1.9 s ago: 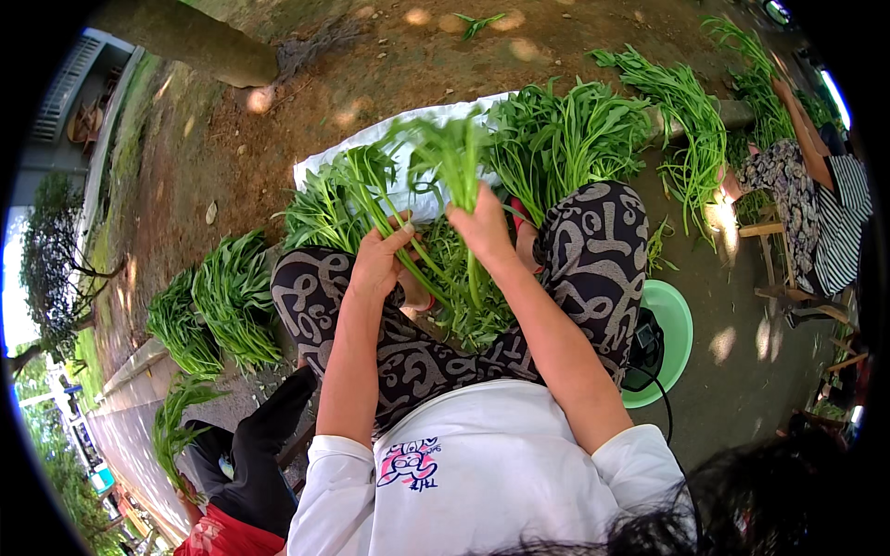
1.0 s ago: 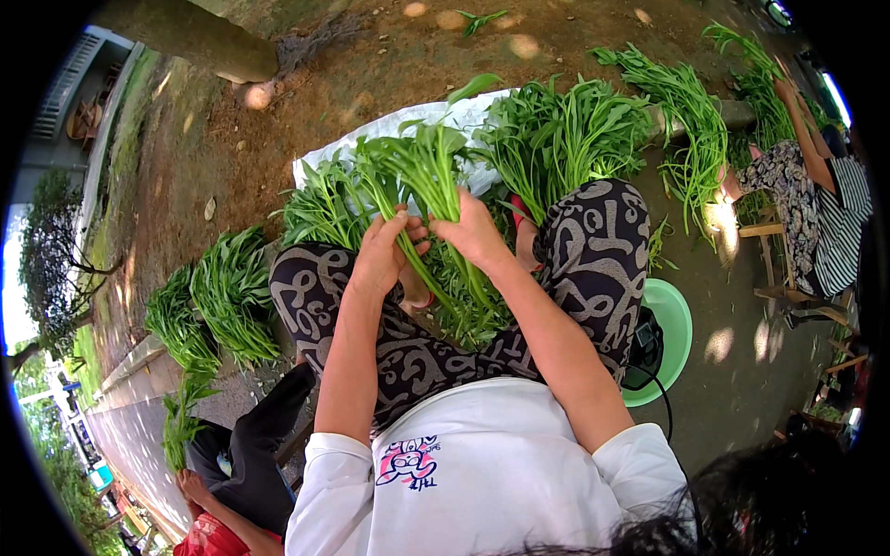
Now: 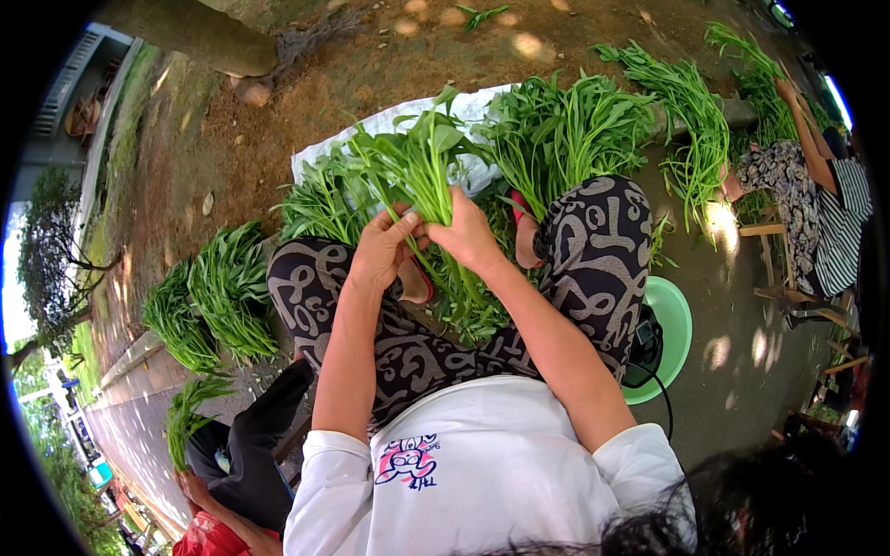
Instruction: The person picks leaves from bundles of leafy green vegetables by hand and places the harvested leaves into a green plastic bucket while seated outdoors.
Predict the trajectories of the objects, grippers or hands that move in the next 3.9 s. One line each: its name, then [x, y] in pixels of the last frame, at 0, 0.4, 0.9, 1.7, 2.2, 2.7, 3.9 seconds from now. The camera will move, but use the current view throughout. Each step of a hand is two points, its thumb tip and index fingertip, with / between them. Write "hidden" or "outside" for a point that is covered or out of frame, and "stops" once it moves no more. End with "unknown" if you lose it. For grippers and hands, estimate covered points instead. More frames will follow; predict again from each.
bunch of long-stemmed leafy greens: [426, 183] [484, 154] [412, 197] [332, 133] [183, 175] [322, 233] hidden
left hand: [410, 212]/[415, 207] [384, 207]/[398, 201] [397, 207]/[418, 206] [364, 134]/[376, 136] [200, 174]/[191, 179] [351, 255]/[328, 260] [374, 154]/[370, 137]
right hand: [430, 224]/[440, 195] [468, 187]/[480, 167] [419, 243]/[426, 210] [441, 203]/[452, 155] [455, 193]/[455, 166] [459, 202]/[456, 178] [369, 232]/[374, 219]

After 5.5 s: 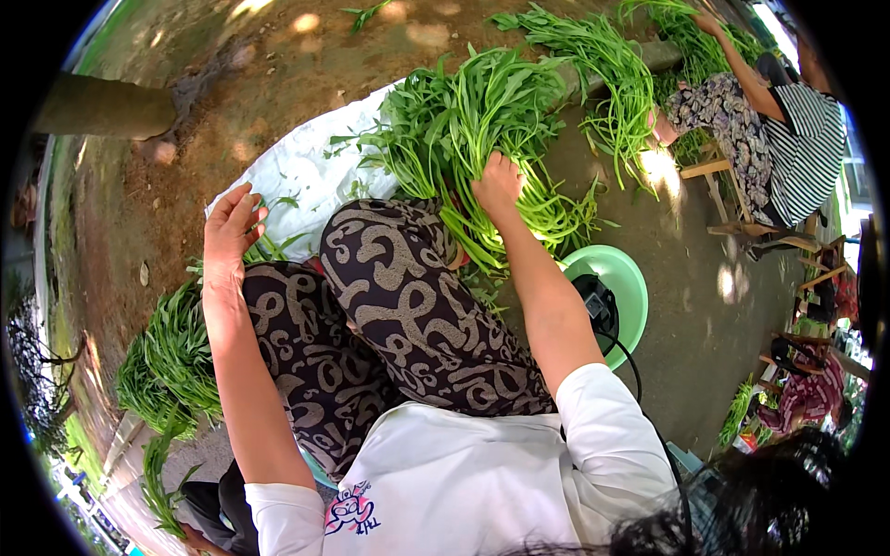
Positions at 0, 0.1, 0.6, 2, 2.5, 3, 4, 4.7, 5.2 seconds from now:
bunch of long-stemmed leafy greens: [489, 142] [492, 141] [499, 145] [640, 37] [248, 35] [259, 222] [284, 239] [271, 252] [271, 252]
left hand: [248, 195]/[250, 188] [250, 194]/[253, 187] [250, 191]/[254, 184] [247, 192]/[249, 185] [207, 210]/[211, 200] [285, 262]/[311, 237] [305, 262]/[310, 247] [294, 263]/[299, 250] [291, 258]/[299, 251]
right hand: [476, 181]/[493, 161] [483, 179]/[498, 162] [498, 177]/[511, 157] [627, 60]/[638, 30] [222, 65]/[220, 27] [300, 280]/[298, 240] [321, 261]/[322, 252] [335, 221]/[330, 208] [327, 241]/[322, 224]

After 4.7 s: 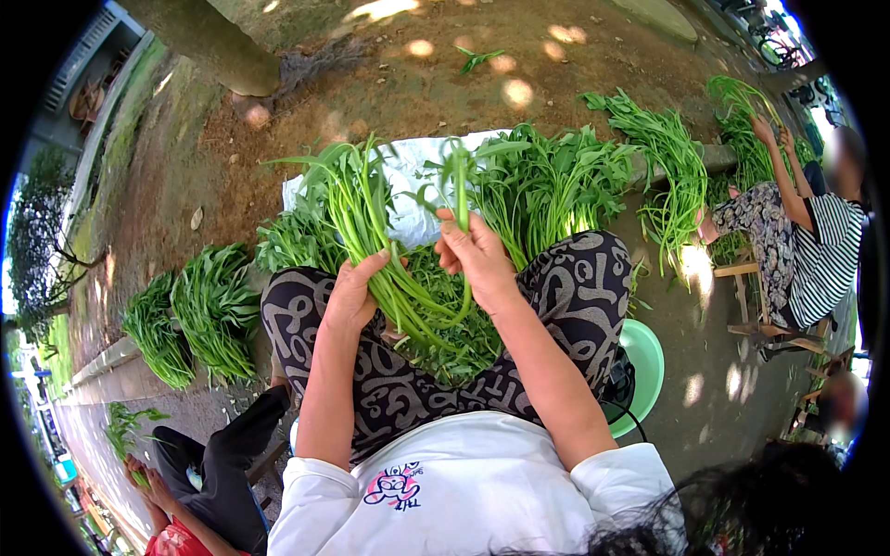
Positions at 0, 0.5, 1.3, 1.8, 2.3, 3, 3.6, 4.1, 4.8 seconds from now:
bunch of long-stemmed leafy greens: [370, 236] [370, 237] [372, 238] [337, 239] [324, 243] [316, 246] [368, 238] [356, 239] [370, 234]
left hand: [385, 254]/[390, 245] [383, 249]/[390, 245] [387, 248]/[392, 238] [362, 242]/[356, 232] [348, 241]/[341, 232] [341, 249]/[338, 240] [392, 258]/[393, 246] [382, 255]/[380, 244] [395, 262]/[394, 244]
right hand: [443, 228]/[438, 217] [431, 242]/[424, 228] [428, 258]/[432, 250] [448, 238]/[446, 235] [458, 226]/[458, 223] [468, 225]/[473, 210] [411, 254]/[411, 243] [424, 243]/[434, 224] [412, 270]/[416, 251]

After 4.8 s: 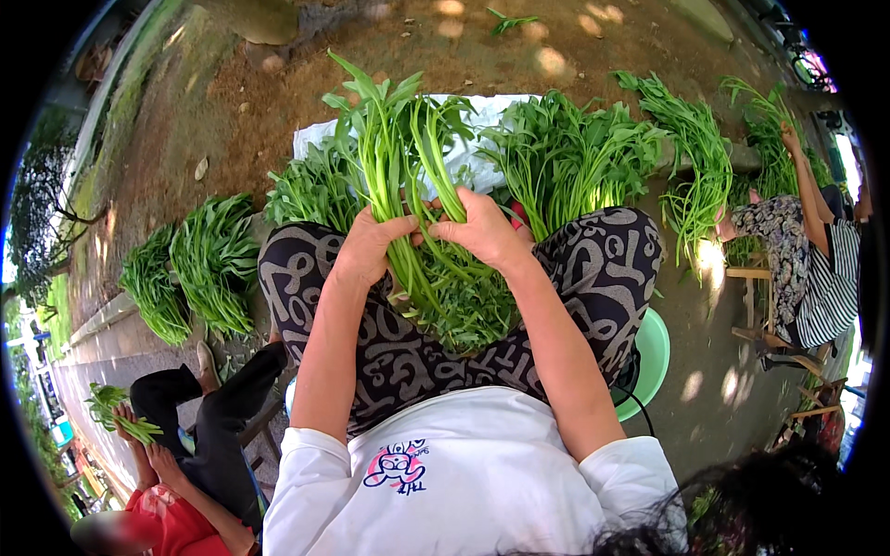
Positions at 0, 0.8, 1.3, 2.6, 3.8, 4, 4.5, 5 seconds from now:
bunch of long-stemmed leafy greens: [389, 188] [361, 196] [385, 180] [399, 191] [418, 186] [422, 185] [367, 195] [397, 192]
left hand: [414, 219]/[414, 200] [391, 210]/[386, 194] [399, 198]/[411, 188] [413, 202]/[420, 195] [420, 200]/[420, 197] [428, 208]/[426, 201] [392, 210]/[390, 204] [414, 211]/[414, 199]
right hand: [432, 229]/[438, 209] [521, 165]/[529, 165] [454, 205]/[457, 194] [459, 192]/[456, 188] [431, 224]/[432, 209] [438, 216]/[439, 206] [533, 158]/[533, 158] [465, 186]/[471, 187]

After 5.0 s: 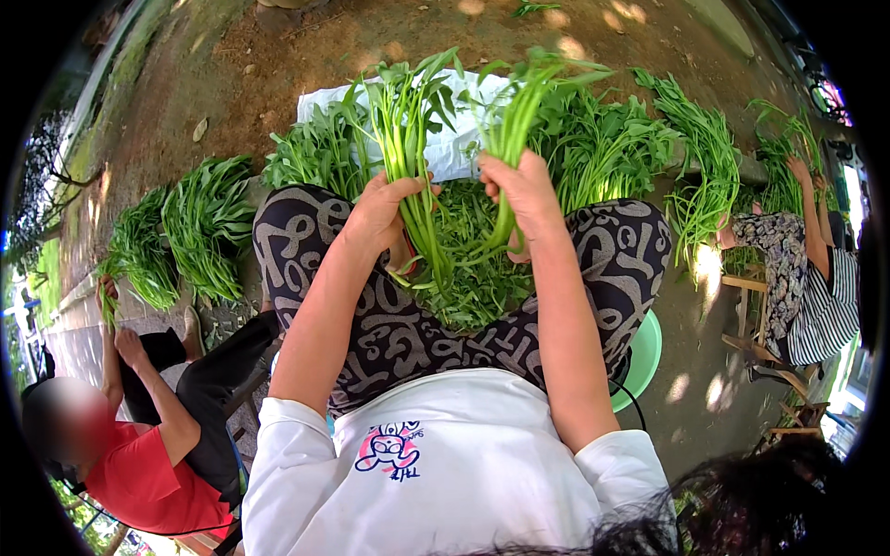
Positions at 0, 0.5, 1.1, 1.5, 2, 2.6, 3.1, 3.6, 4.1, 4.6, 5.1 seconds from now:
bunch of long-stemmed leafy greens: [407, 160] [439, 159] [543, 136] [594, 142] [466, 161] [485, 157] [475, 159] [503, 154] [475, 155] [495, 151] [481, 151]
left hand: [422, 180]/[424, 169] [433, 175]/[438, 170] [409, 168]/[425, 164] [399, 164]/[410, 164] [411, 171]/[411, 158] [424, 187]/[423, 168] [419, 180]/[415, 167] [407, 167]/[402, 159] [441, 177]/[433, 174] [447, 186]/[446, 174] [449, 195]/[452, 184]
right hand: [480, 160]/[485, 162] [438, 192]/[439, 170] [523, 147]/[524, 143] [566, 140]/[567, 138] [453, 198]/[452, 180] [465, 189]/[472, 177] [463, 198]/[466, 184] [474, 178]/[480, 171] [455, 192]/[452, 179] [471, 171]/[472, 164] [459, 181]/[461, 175]

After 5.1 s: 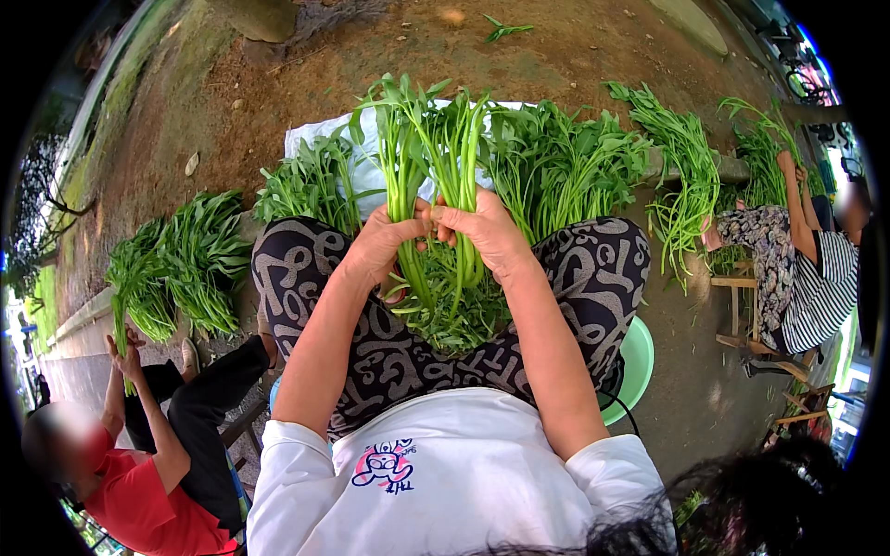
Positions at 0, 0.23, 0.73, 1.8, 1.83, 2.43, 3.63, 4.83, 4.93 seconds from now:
bunch of long-stemmed leafy greens: [456, 181] [453, 185] [462, 193] [520, 163] [521, 163] [454, 196] [449, 194] [439, 194] [440, 195]
left hand: [429, 225]/[432, 214] [425, 227]/[427, 213] [394, 213]/[391, 205] [391, 203]/[389, 203] [391, 203]/[389, 203] [400, 204]/[400, 201] [410, 211]/[417, 197] [398, 198]/[407, 184] [402, 199]/[408, 181]
right hand: [437, 211]/[439, 205] [440, 216]/[438, 211] [461, 233]/[457, 223] [498, 183]/[501, 179] [497, 183]/[500, 179] [437, 217]/[438, 213] [432, 216]/[433, 194] [423, 228]/[415, 204] [423, 230]/[416, 203]

